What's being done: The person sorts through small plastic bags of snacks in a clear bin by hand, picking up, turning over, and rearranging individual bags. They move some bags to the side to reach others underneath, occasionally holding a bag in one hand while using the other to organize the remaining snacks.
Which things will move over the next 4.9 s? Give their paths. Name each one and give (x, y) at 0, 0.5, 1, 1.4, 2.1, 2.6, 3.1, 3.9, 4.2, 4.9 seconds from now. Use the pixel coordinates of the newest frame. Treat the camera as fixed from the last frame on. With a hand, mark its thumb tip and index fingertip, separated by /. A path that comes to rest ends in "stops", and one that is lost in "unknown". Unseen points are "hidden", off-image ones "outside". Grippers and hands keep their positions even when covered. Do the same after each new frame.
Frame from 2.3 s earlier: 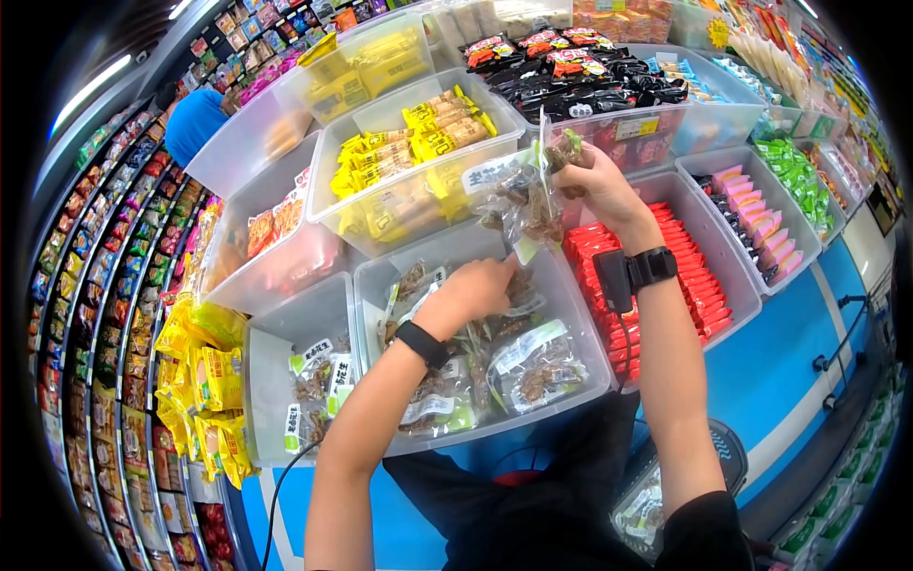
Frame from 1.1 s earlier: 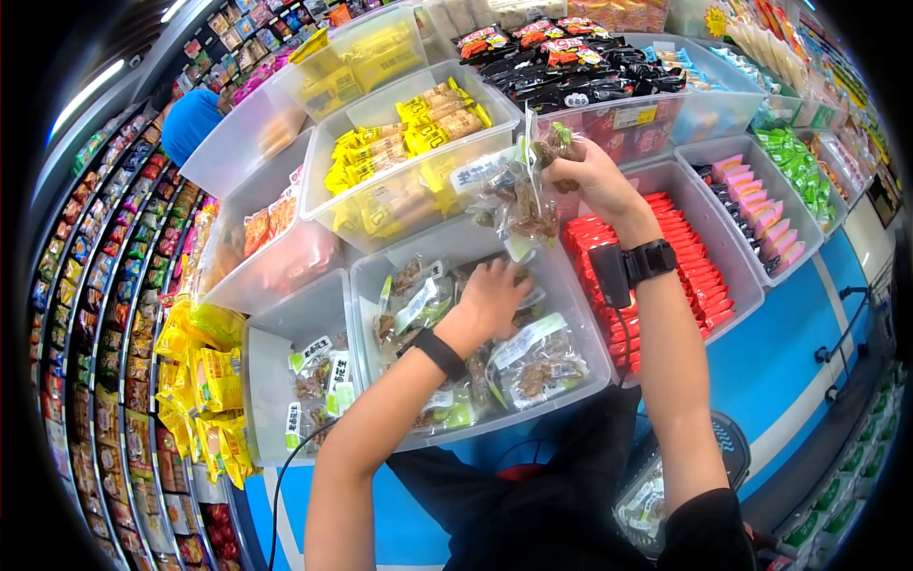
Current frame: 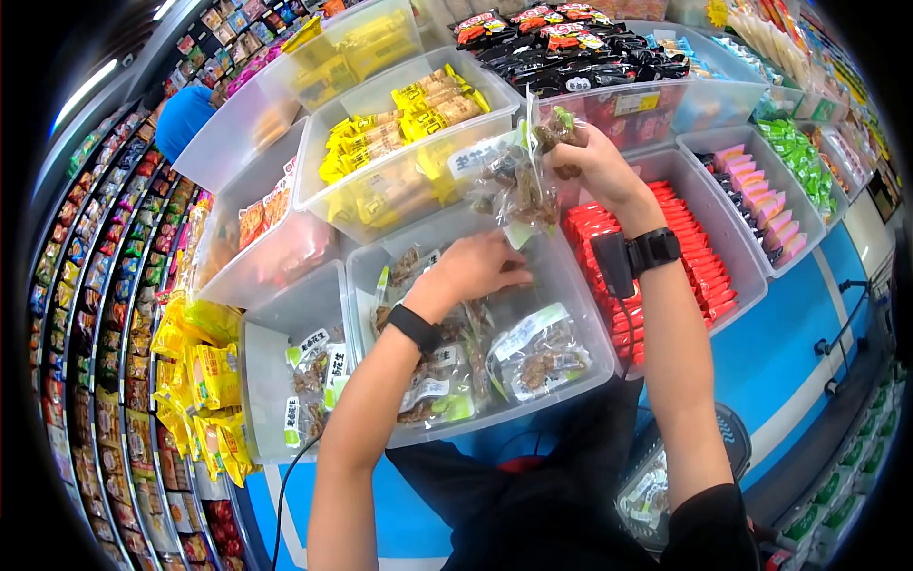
bunch of clear peanut snack bags: (531, 174) (529, 174) (530, 174) (530, 174) (527, 176) (523, 179) (521, 180) (526, 170) (515, 185) (541, 156)
clear peanut bag with white-green label: (485, 173) (485, 174) (487, 177) (485, 180) (481, 183) (481, 185) (480, 188) (487, 176) (470, 199) (455, 214)
clear peanut bag with white-green label: (506, 284) (509, 279) (516, 280) (517, 274) (520, 272) (519, 277) (513, 276) stops
left hand: (520, 267)/(514, 259) (496, 246)/(492, 241) (507, 314)/(507, 248) (504, 311)/(515, 240) (510, 290)/(517, 248) (510, 297)/(523, 246) (511, 290)/(495, 271) (478, 261)/(463, 241) (453, 220)/(454, 180) (440, 217)/(447, 199)
right hand: (547, 154)/(544, 144) (544, 155)/(543, 144) (546, 159)/(534, 138) (542, 158)/(536, 143) (540, 161)/(534, 147) (538, 162)/(532, 150) (537, 164)/(530, 147) (542, 156)/(541, 144) (528, 169)/(524, 156) (553, 145)/(556, 138)

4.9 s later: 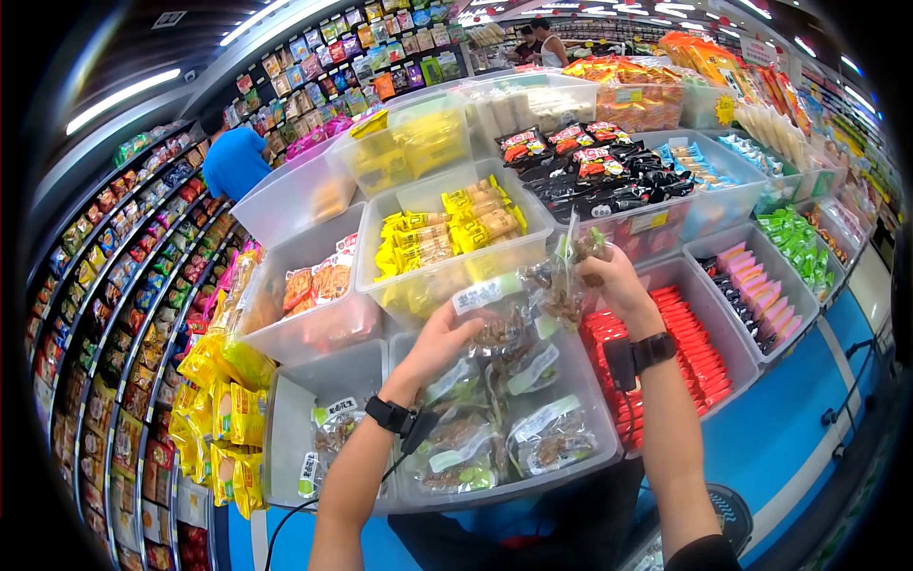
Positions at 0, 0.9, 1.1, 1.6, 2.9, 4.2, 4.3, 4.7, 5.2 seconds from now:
bunch of clear peanut snack bags: (568, 273) (567, 270) (565, 270) (563, 270) (555, 278) (547, 288) (547, 288) (546, 292) (583, 242)
clear peanut bag with white-green label: (494, 315) (519, 340) (523, 352) (528, 355) (532, 360) stops
left hand: (481, 316)/(488, 302) (500, 327)/(493, 313) (508, 332)/(497, 322) (510, 338)/(492, 312) (523, 352)/(513, 330) (514, 301)/(515, 287) (510, 297)/(513, 283) (519, 302)/(517, 287) (509, 320)/(497, 309)
right hand: (578, 264)/(581, 258) (579, 259)/(581, 248) (579, 260)/(580, 248) (576, 263)/(577, 250) (571, 266)/(575, 260) (557, 282)/(545, 258) (558, 280)/(547, 259) (555, 288)/(551, 278) (593, 241)/(600, 233)

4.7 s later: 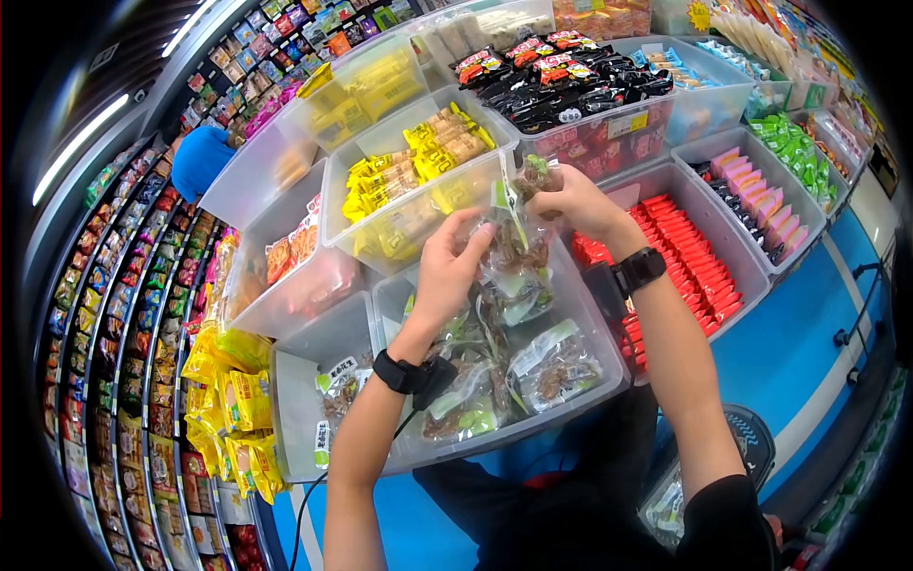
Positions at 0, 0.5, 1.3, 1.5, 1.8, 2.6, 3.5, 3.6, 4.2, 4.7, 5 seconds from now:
bunch of clear peanut snack bags: (519, 210) (554, 151) (552, 154) (551, 156) (547, 159) (542, 164) (519, 184) (523, 173) (544, 162) (544, 164) (532, 171)
clear peanut bag with white-green label: (501, 238) (500, 233) (519, 280) (518, 282) (526, 285) (526, 288) (521, 292) (521, 292) (521, 292) (521, 292) hidden
clear peanut bag with white-green label: hidden hidden hidden hidden hidden hidden (501, 224) (493, 235) (490, 226) (499, 241) (505, 261)
left hand: (490, 224)/(488, 210) (485, 246)/(470, 237) (492, 260)/(495, 257) (481, 266)/(484, 252) (525, 296)/(526, 271) (525, 299)/(508, 266) (473, 212)/(487, 192) (500, 241)/(494, 202) (480, 246)/(471, 225) (498, 245)/(465, 208) (503, 271)/(493, 243)
right hand: (529, 204)/(522, 193) (565, 148)/(571, 139) (560, 148)/(567, 143) (559, 150)/(566, 145) (555, 153)/(555, 141) (551, 157)/(548, 139) (523, 186)/(512, 162) (518, 186)/(509, 164) (546, 147)/(545, 156) (547, 150)/(543, 159) (533, 167)/(530, 167)

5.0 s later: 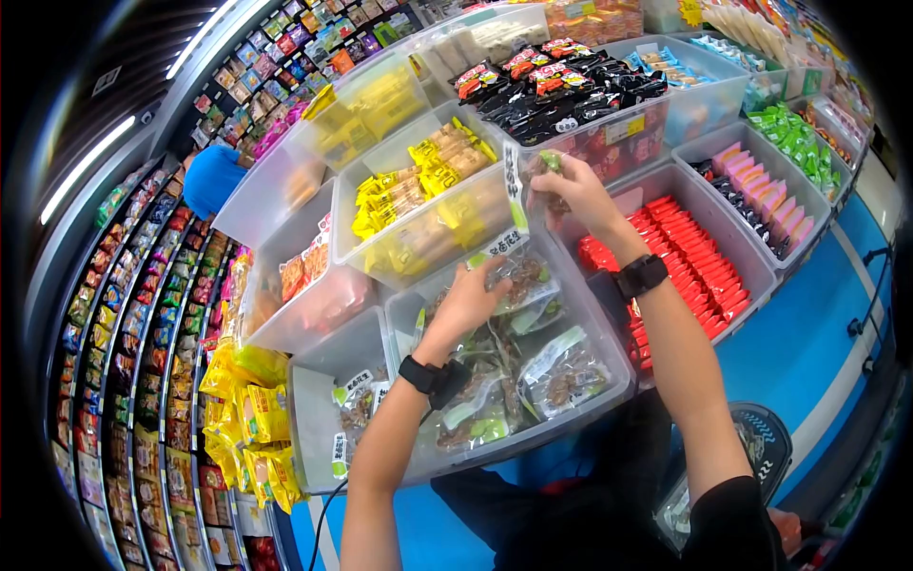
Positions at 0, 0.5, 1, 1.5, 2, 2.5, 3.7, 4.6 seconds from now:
bunch of clear peanut snack bags: (532, 183) (508, 239) (506, 229) (515, 247) (522, 266) (530, 272) (524, 277) (508, 286)
clear peanut bag with white-green label: (512, 271) (529, 289) (520, 284) (530, 298) (530, 298) (530, 298) hidden hidden
clear peanut bag with white-green label: (464, 324) (464, 324) (464, 324) (464, 324) (464, 324) (464, 324) (464, 324) (417, 332)
left hand: (510, 281)/(500, 254) (524, 305)/(515, 270) (504, 285)/(474, 261) (498, 261)/(494, 255) (517, 266)/(495, 252) (522, 288)/(523, 258) (496, 350)/(489, 334) (499, 351)/(468, 332)
right hand: (533, 178)/(530, 178) (523, 247)/(510, 222) (510, 230)/(499, 208) (519, 247)/(518, 230) (542, 222)/(536, 221) (535, 226)/(530, 226) (527, 232)/(525, 231) (532, 285)/(505, 265)

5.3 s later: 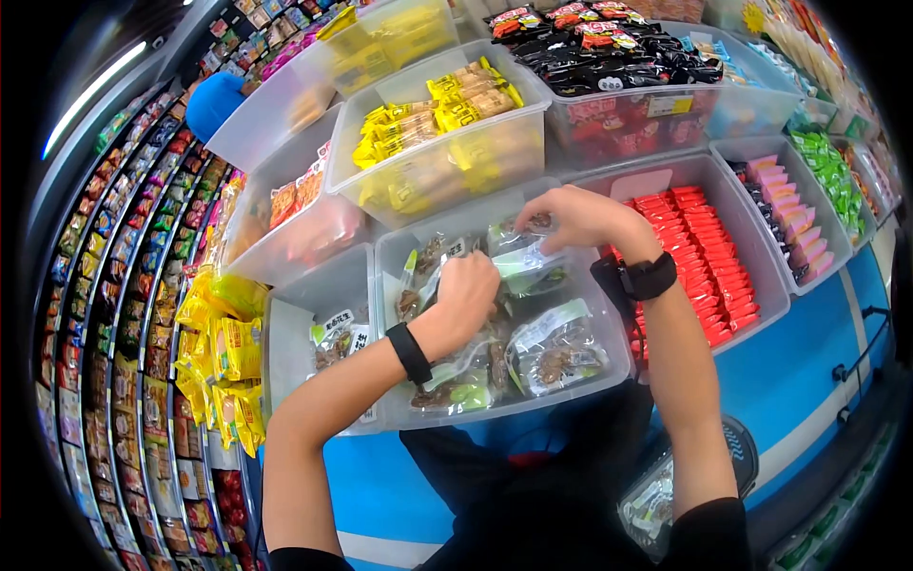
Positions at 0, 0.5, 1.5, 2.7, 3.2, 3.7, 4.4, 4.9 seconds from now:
clear peanut bag with white-green label: (335, 340) (335, 340) (335, 340) (335, 340) (351, 334) (360, 345) (362, 338) (352, 348)
left hand: (489, 311)/(473, 273) (477, 289)/(464, 250) (444, 247)/(435, 234) (369, 373)/(351, 334) (336, 343)/(323, 343) (332, 343)/(334, 334) (357, 340)/(354, 321) (357, 341)/(356, 316)
right hand: (550, 249)/(523, 223) (551, 245)/(523, 222) (529, 208)/(529, 198) (532, 205)/(533, 198) (534, 195)/(535, 186) (532, 235)/(537, 231) (550, 350)/(542, 305) (560, 344)/(551, 297)

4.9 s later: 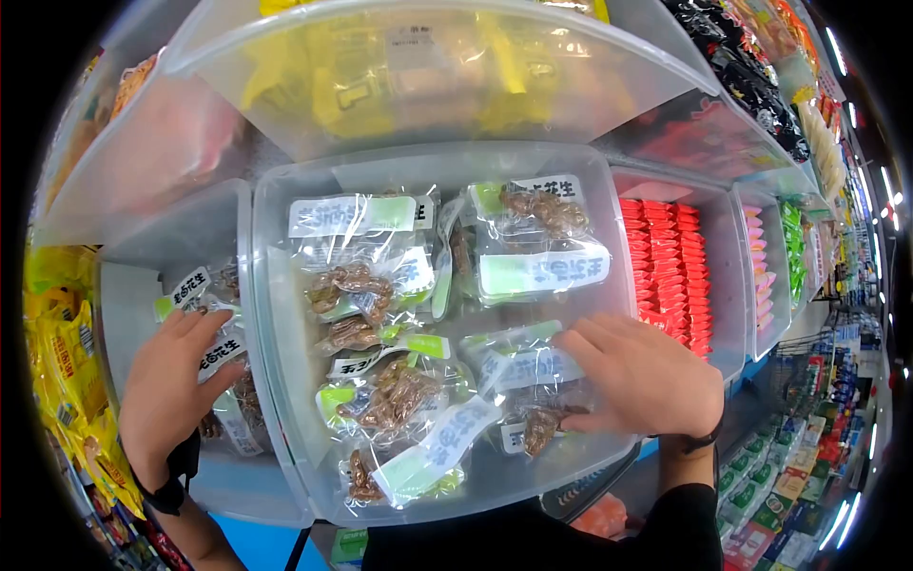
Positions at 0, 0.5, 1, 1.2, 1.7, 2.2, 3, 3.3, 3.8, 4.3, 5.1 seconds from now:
clear peanut bag with white-green label: (218, 360) (226, 385) (244, 393) (194, 386) (230, 318) (449, 286) (460, 277) (484, 255) (534, 240) (574, 379) (562, 381)
clear peanut bag with white-green label: (242, 414) (242, 414) (242, 414) (242, 414) (242, 414) (237, 430) (115, 417) (464, 329) (460, 372) (456, 522) (460, 458)
left hand: (229, 368)/(221, 320) (240, 396)/(245, 376) (236, 409)/(231, 385) (182, 429)/(176, 403) (174, 476)/(124, 390) (284, 481)/(254, 448) unknown
right hand: (571, 414)/(573, 349) (572, 416)/(560, 347) (561, 405)/(550, 336) (574, 412)/(565, 351) (326, 570)/(354, 436) (535, 396)/(535, 362) (585, 354)/(536, 307) (634, 293)/(543, 240) (724, 305)/(608, 228) (803, 355)/(653, 443) (686, 497)/(593, 392)

